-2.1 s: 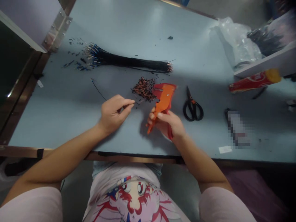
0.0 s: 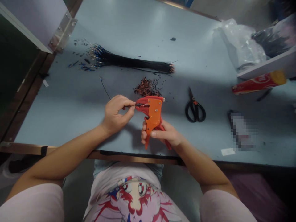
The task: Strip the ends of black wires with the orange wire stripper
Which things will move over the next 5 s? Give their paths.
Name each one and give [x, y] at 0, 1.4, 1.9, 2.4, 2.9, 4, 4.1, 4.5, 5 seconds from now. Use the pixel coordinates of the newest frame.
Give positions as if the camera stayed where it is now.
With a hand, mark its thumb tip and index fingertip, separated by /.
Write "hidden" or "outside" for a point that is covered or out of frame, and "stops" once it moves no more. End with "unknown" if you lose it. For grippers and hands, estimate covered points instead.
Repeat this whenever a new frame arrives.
orange wire stripper: [154, 116] [154, 116] [155, 116] [180, 101] [160, 108] [166, 106] [160, 110] [156, 116] [156, 119]
single black wire: [116, 105] [115, 106] [117, 108] [110, 101] [117, 103] [120, 101] [121, 97] [125, 107] [127, 110]
left hand: [133, 106]/[135, 107] [134, 106]/[135, 108] [134, 107]/[136, 109] [128, 100]/[130, 101] [132, 108]/[134, 107] [133, 106]/[134, 106] [131, 102]/[130, 102] [142, 111]/[139, 109] [146, 117]/[145, 114]
right hand: [151, 134]/[144, 129] [151, 129]/[146, 129] [150, 127]/[154, 133] [172, 107]/[171, 113] [155, 121]/[152, 115] [157, 117]/[155, 112] [157, 119]/[151, 116] [155, 125]/[149, 123] [160, 130]/[148, 129]

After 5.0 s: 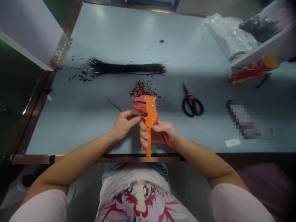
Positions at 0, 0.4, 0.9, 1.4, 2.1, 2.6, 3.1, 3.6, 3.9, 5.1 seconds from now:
orange wire stripper: [151, 117] [151, 118] [151, 119] [151, 118] [150, 116] [159, 105] [158, 106] [162, 105] [170, 100] [162, 104]
single black wire: [124, 113] [124, 114] [123, 114] [123, 114] [123, 114] [113, 104] [77, 77] [68, 135] [96, 119] [128, 113]
left hand: [142, 117]/[141, 115] [145, 119]/[145, 117] [145, 120]/[146, 118] [146, 120]/[146, 118] [147, 117]/[143, 117] [132, 105]/[134, 105] [93, 70]/[90, 68] [97, 129]/[93, 125] [118, 118]/[116, 116] [146, 115]/[145, 114]
right hand: [155, 127]/[145, 128] [154, 125]/[146, 131] [154, 125]/[148, 131] [151, 125]/[150, 133] [149, 120]/[150, 130] [157, 104]/[153, 112] [157, 105]/[151, 111] [161, 102]/[156, 109] [170, 96]/[165, 102] [151, 115]/[153, 111]

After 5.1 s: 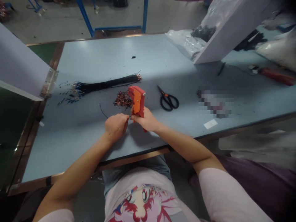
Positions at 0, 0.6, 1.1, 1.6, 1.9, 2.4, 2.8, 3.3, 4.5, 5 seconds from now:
orange wire stripper: [138, 105] [145, 98] [139, 107] [136, 101] [133, 107] [135, 109] [134, 110] stops
single black wire: [112, 120] [107, 116] [109, 124] [91, 119] [90, 116] [92, 113] [96, 112] [98, 112] [100, 114] [102, 115]
left hand: [128, 118]/[128, 118] [98, 121]/[100, 119] [127, 120]/[127, 117] [106, 106]/[107, 105] [110, 106]/[110, 105] [110, 107]/[112, 107] [113, 108]/[114, 107] [114, 109]/[116, 109] [116, 110]/[118, 111] [116, 110]/[118, 110]
right hand: [132, 117]/[132, 113] [138, 108]/[140, 105] [132, 117]/[134, 112] [137, 117]/[133, 107] [132, 112]/[131, 114] [132, 117]/[131, 115] [130, 120]/[130, 119] [130, 121]/[131, 122] [128, 121]/[135, 124] [128, 117]/[137, 122]

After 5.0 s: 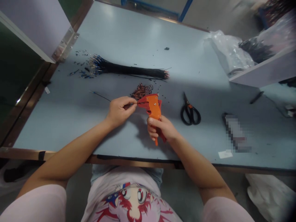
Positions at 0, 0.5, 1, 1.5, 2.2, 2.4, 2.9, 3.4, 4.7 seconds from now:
right hand: [148, 119]/[155, 127] [151, 123]/[148, 122] [150, 125]/[146, 125] [149, 125]/[148, 127] [147, 122]/[154, 129] [151, 118]/[158, 126] [153, 123]/[149, 121] [151, 127]/[146, 126] [147, 123]/[153, 130]

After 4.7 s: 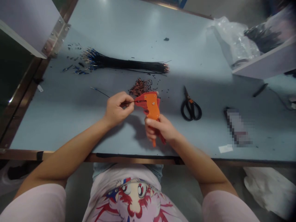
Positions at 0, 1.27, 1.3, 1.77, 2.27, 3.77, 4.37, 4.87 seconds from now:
orange wire stripper: [153, 112] [157, 108] [157, 107] [173, 98] [154, 106] [161, 105] [176, 98] [151, 113]
single black wire: [115, 101] hidden hidden hidden hidden [118, 106] [111, 101] [112, 100]
right hand: [145, 120]/[152, 127] [149, 115]/[153, 120] [150, 115]/[153, 120] [162, 97]/[161, 104] [148, 113]/[149, 116] [149, 117]/[151, 115] [161, 106]/[163, 98] [149, 125]/[144, 121]

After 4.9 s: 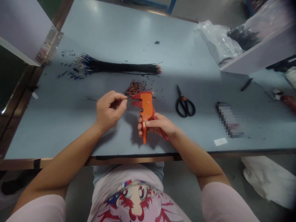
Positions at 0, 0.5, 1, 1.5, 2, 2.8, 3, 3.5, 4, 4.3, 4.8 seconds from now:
orange wire stripper: [147, 112] [149, 113] [150, 112] [149, 113] [149, 113] [149, 110] [149, 109] [155, 102] [156, 101] [154, 102] [157, 103]
single black wire: [108, 102] [113, 104] [112, 104] [112, 105] [112, 105] [112, 104] [112, 104] [106, 100] [108, 99] [112, 104] [114, 108]
left hand: [125, 101]/[127, 101] [128, 105]/[130, 106] [128, 104]/[129, 105] [129, 104]/[130, 106] [128, 105]/[128, 108] [128, 104]/[129, 106] [128, 103]/[129, 105] [125, 100]/[126, 101] [128, 105]/[130, 105] [134, 111]/[135, 112] [136, 116]/[138, 117]
right hand: [146, 124]/[141, 121] [146, 125]/[141, 125] [145, 125]/[142, 124] [146, 125]/[142, 126] [143, 123]/[145, 127] [142, 118]/[151, 127] [142, 117]/[149, 125] [153, 108]/[149, 108] [152, 109]/[149, 105] [148, 112]/[147, 108] [147, 115]/[148, 110]

